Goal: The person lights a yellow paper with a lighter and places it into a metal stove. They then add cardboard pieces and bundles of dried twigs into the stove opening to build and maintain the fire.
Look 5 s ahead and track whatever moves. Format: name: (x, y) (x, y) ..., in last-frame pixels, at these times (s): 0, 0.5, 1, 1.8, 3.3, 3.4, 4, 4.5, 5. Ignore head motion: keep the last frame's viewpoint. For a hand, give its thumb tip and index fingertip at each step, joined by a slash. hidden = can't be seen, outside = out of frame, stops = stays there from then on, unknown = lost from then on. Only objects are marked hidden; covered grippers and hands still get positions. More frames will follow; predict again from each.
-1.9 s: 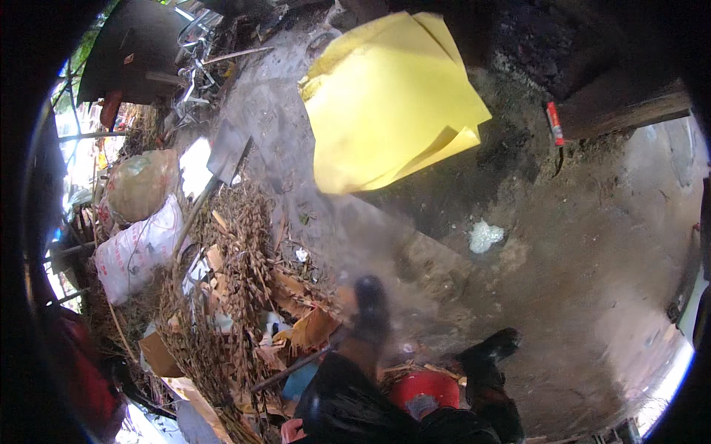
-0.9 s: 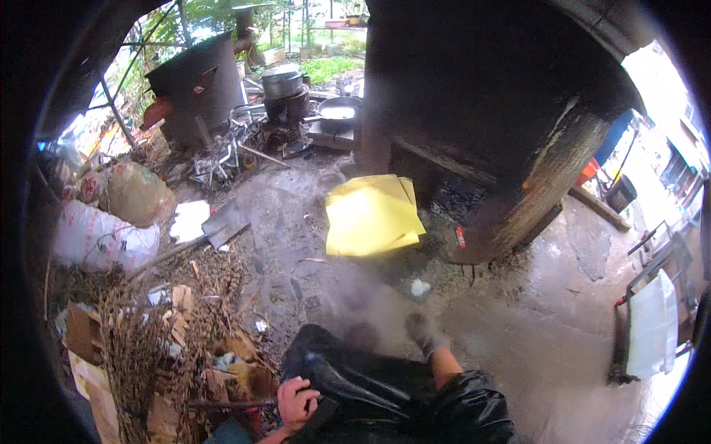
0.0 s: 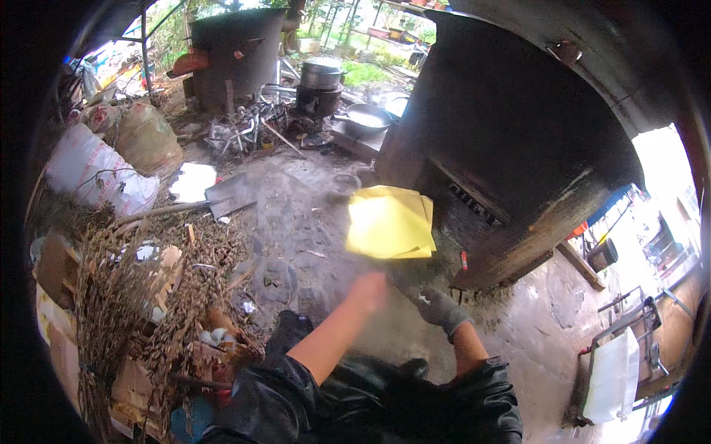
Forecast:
yellow paper sheets: (390, 223) (386, 220) (360, 246) (372, 262) (355, 223) (356, 222) (358, 218) stops
red lighter: (463, 261) (463, 261) (463, 261) (463, 256) (426, 280) (426, 279) (420, 278) (420, 278) (413, 281)
left hand: (381, 280)/(382, 277) (361, 270)/(357, 271) (350, 254)/(356, 260) (350, 276)/(343, 281) (336, 240)/(327, 228) stops
right hand: (418, 303)/(423, 297) (363, 250)/(365, 243) (377, 289)/(372, 285) (464, 263)/(461, 261) (436, 262)/(419, 267) (435, 262)/(419, 270) (428, 261)/(410, 268) (431, 264)/(415, 272) (409, 278)/(408, 272)

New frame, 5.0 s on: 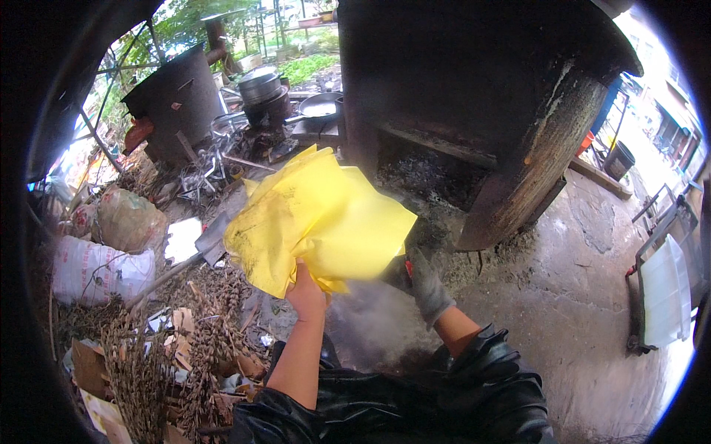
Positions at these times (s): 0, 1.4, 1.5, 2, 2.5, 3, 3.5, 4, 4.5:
right hand: (403, 267)/(402, 259) (411, 249)/(396, 259) (411, 249)/(397, 259) (412, 252)/(395, 260) (412, 250)/(397, 253) (410, 251)/(396, 257) (398, 265)/(399, 256) (402, 262)/(401, 256) (413, 245)/(394, 252)

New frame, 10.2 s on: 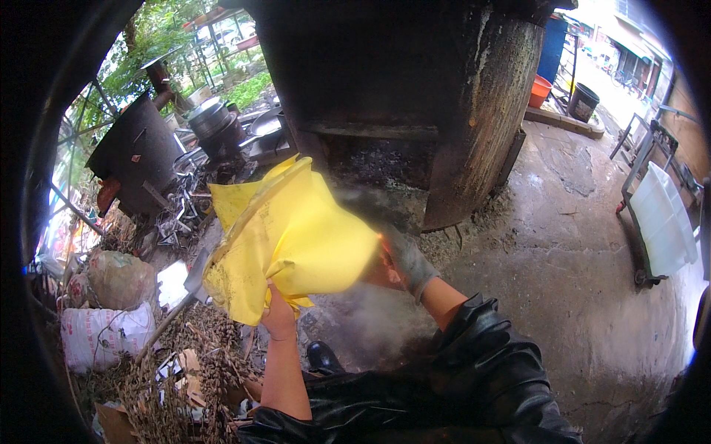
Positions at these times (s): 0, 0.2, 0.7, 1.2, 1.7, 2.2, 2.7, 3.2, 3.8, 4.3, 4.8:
yellow paper sheets: (288, 238) (288, 237) (288, 237) (287, 238) (287, 239) (287, 238) (279, 232) (287, 197) (323, 176) (341, 182) (349, 196)
red lighter: (386, 248) (386, 248) (386, 248) (385, 248) (385, 248) (395, 242) (398, 220) (393, 220) (401, 225) stops
left hand: (267, 280)/(251, 270) (268, 280)/(251, 271) (268, 281)/(253, 272) (267, 281)/(252, 273) (266, 280)/(252, 271) (267, 279)/(247, 271) (260, 272)/(247, 263) (274, 228)/(265, 229) (311, 205)/(303, 200) (348, 220)/(330, 211) (369, 239)/(358, 221)
right hand: (386, 227)/(377, 246) (386, 229)/(378, 250) (387, 227)/(378, 249) (385, 230)/(379, 253) (385, 228)/(377, 250) (401, 220)/(386, 243) (396, 218)/(403, 217) (386, 234)/(384, 236) (349, 206)/(327, 222) (364, 198)/(347, 214) (366, 211)/(356, 214)

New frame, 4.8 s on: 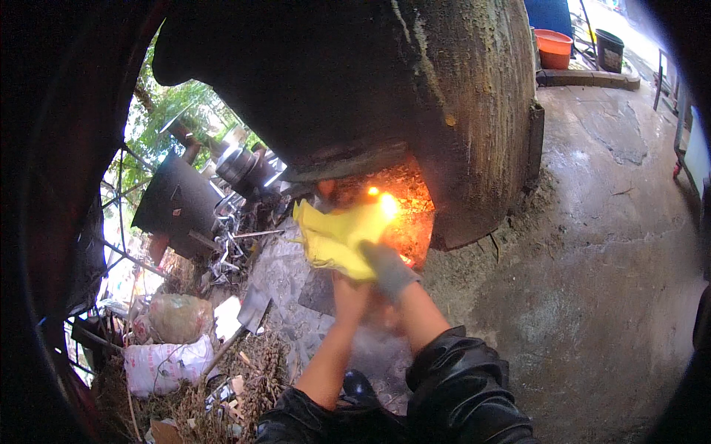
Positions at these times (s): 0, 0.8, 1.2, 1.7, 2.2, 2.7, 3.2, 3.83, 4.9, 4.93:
yellow paper sheets: (342, 235) (346, 220) (371, 190) (371, 189) (379, 204) (380, 209) (382, 198) (377, 193) (357, 203) (357, 203)
left hand: (367, 278)/(355, 261) (380, 410)/(389, 379) (377, 428)/(383, 399) (369, 423)/(378, 393) (365, 412)/(374, 383) (366, 410)/(374, 383) (370, 414)/(377, 384) (374, 425)/(380, 392) (284, 435)/(268, 423) (280, 442)/(264, 430)
right hand: (363, 248)/(357, 250) (386, 219)/(381, 220) (410, 202)/(403, 190) (403, 188)/(400, 183) (413, 200)/(410, 190) (407, 195)/(416, 199) (404, 184)/(417, 188) (406, 183)/(424, 182) (380, 390)/(391, 374) (378, 388)/(388, 372)

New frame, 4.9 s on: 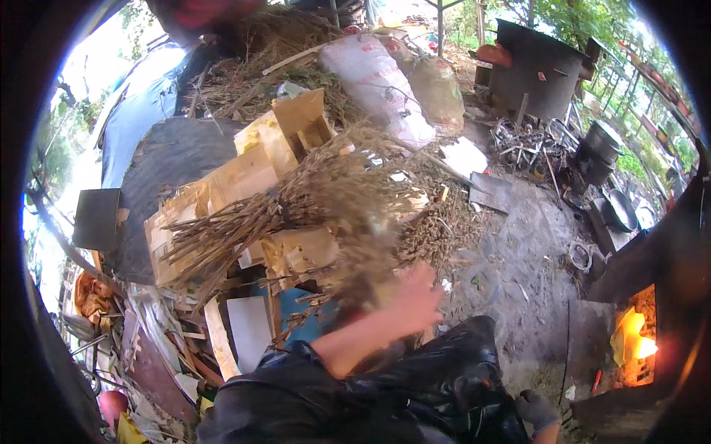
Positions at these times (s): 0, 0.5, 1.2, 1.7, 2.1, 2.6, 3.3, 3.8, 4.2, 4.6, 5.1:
bundle of dried twigs: (389, 253) (394, 249) (400, 222) (416, 225) (440, 227) (443, 235) (392, 237) stops
single dried stalk: hidden hidden hidden hidden hidden (410, 259) (472, 258) (531, 329) (623, 381) (633, 368) hidden
left hand: (437, 319)/(438, 290) (420, 266)/(414, 244) (383, 202)/(379, 192) (360, 206)/(360, 197) (324, 271)/(324, 261) (371, 276)/(376, 273) (458, 210)/(466, 206) (533, 349)/(555, 346) (517, 398)/(535, 389) (511, 391)/(526, 383) (512, 390)/(522, 382)
right hand: (519, 398)/(523, 395) (525, 403)/(527, 402) (528, 397)/(527, 395) (509, 307)/(530, 280) (457, 242)/(464, 221) (475, 222)/(489, 214) (482, 306)/(511, 279) (543, 391)/(548, 382) (607, 403)/(599, 406) (625, 372)/(620, 378) (623, 368)/(619, 377)

